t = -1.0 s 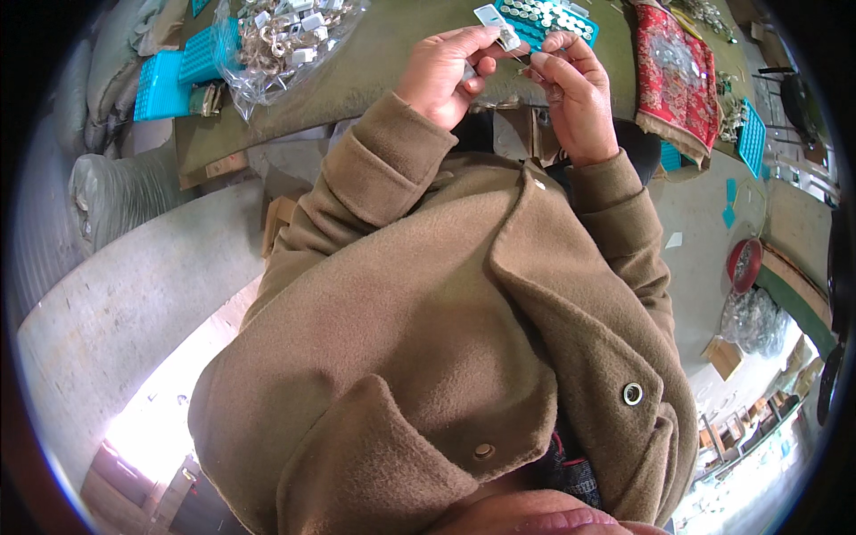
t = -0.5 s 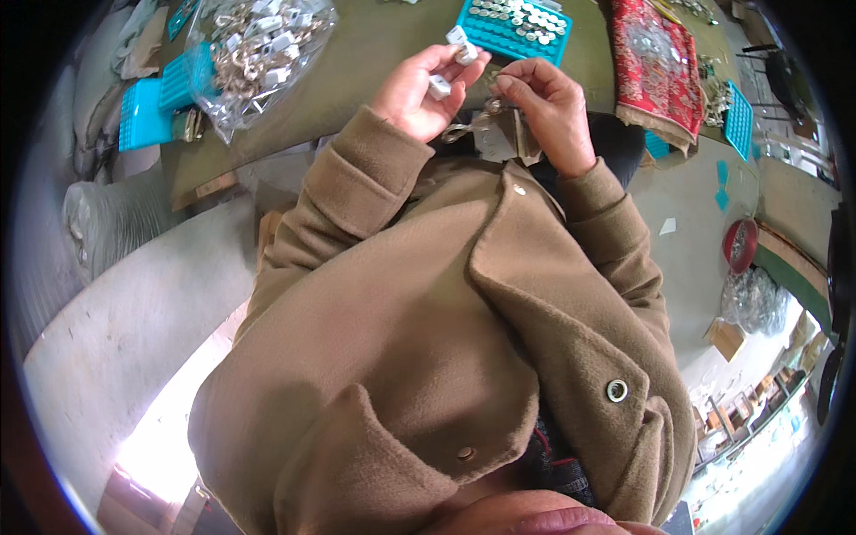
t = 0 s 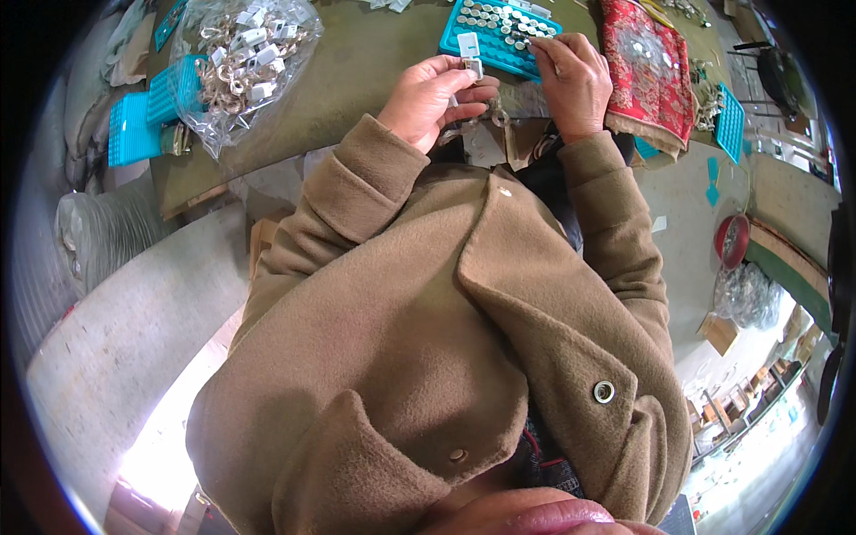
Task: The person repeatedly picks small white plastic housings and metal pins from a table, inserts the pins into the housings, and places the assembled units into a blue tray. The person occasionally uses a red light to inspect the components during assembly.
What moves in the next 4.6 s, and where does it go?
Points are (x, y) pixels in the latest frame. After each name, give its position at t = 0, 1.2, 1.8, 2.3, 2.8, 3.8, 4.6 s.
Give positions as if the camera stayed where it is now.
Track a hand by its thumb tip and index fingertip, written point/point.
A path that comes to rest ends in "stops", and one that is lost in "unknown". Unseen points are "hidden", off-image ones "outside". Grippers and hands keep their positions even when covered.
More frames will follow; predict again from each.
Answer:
LED light string with white battery housing: (472, 66) (478, 58) (482, 68) (471, 60) (481, 57) (486, 71) (490, 74)
right hand: (535, 49)/(537, 45) (514, 52)/(521, 45) (492, 83)/(493, 77) (509, 45)/(503, 37) (496, 59)/(495, 46) (486, 55)/(476, 63) (491, 91)/(478, 53)

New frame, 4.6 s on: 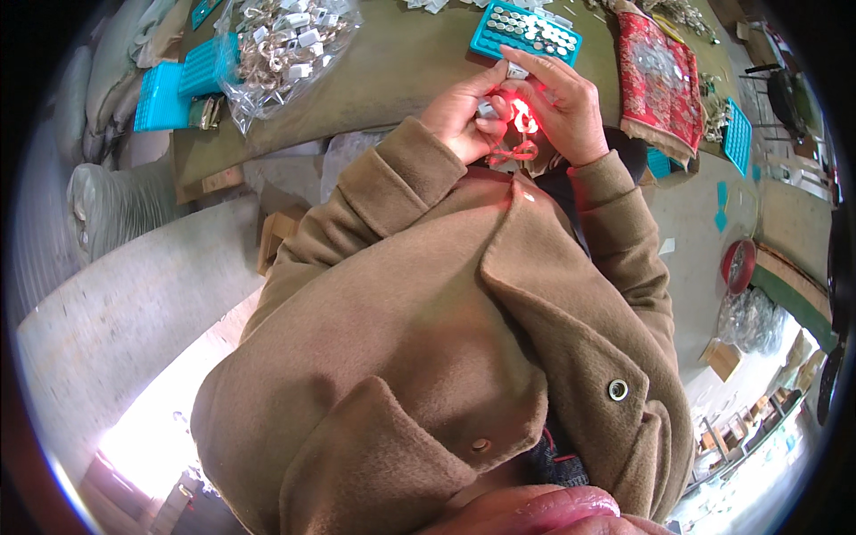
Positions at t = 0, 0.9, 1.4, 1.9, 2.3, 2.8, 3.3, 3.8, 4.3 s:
LED light string with white battery housing: (516, 72) (583, 112) (586, 112) (591, 101) (578, 90) (553, 74) (543, 85) (380, 3) hidden
left hand: (495, 61)/(504, 74) (580, 104)/(590, 117) (584, 106)/(593, 120) (579, 87)/(592, 102) (566, 78)/(576, 95) (542, 60)/(550, 78) (540, 72)/(539, 94) (385, 5)/outside (317, 101)/(335, 125)
right hand: (516, 88)/(507, 52) (646, 102)/(646, 96) (637, 104)/(639, 97) (644, 103)/(636, 94) (595, 91)/(594, 85) (576, 78)/(569, 67) (559, 88)/(560, 81) (531, 65)/(523, 51) (385, 16)/outside

